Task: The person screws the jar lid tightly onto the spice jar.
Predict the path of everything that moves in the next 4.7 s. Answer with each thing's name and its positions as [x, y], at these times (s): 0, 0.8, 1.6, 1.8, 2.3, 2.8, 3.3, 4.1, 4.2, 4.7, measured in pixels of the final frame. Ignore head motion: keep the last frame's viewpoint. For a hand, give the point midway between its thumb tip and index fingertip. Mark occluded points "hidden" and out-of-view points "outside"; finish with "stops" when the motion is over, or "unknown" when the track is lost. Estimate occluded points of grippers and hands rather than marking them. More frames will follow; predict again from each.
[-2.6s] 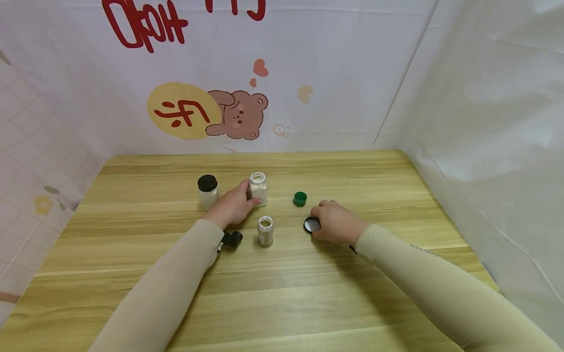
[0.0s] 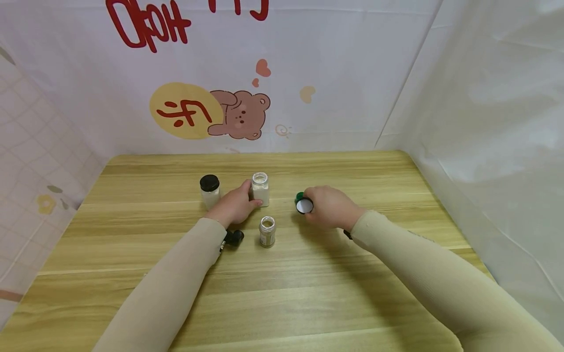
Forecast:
black jar lid: [304, 206] [293, 192] [280, 182] [278, 181] [276, 180] [276, 179] [275, 177] [271, 175] stops
right hand: [309, 211] [298, 198] [284, 188] [283, 187] [279, 184] [278, 183] [276, 179] [271, 178] stops

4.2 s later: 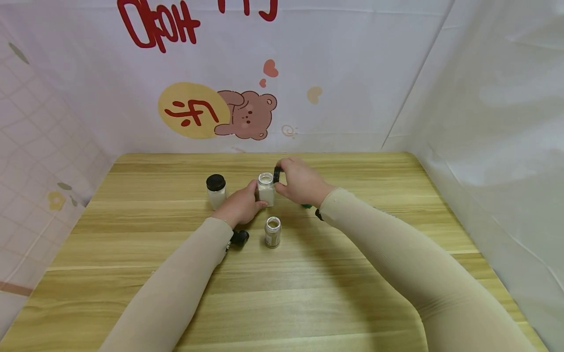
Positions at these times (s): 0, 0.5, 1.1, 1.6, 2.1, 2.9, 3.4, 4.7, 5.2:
black jar lid: [277, 175] [274, 174] [271, 175] [268, 176] [266, 177] stops
right hand: [277, 178] [274, 178] [270, 177] [266, 178] stops

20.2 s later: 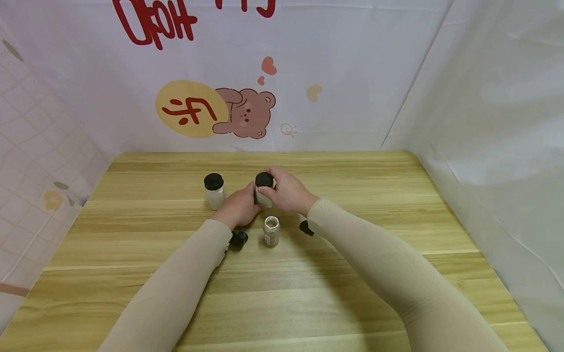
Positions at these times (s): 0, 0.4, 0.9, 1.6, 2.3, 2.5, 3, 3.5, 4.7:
left hand: [263, 197] [262, 198] [261, 199] [249, 212] [263, 232] [268, 234] [274, 240] stops
right hand: [260, 181] [260, 183] [261, 180] [298, 180] [307, 195] [307, 198] [306, 201] stops

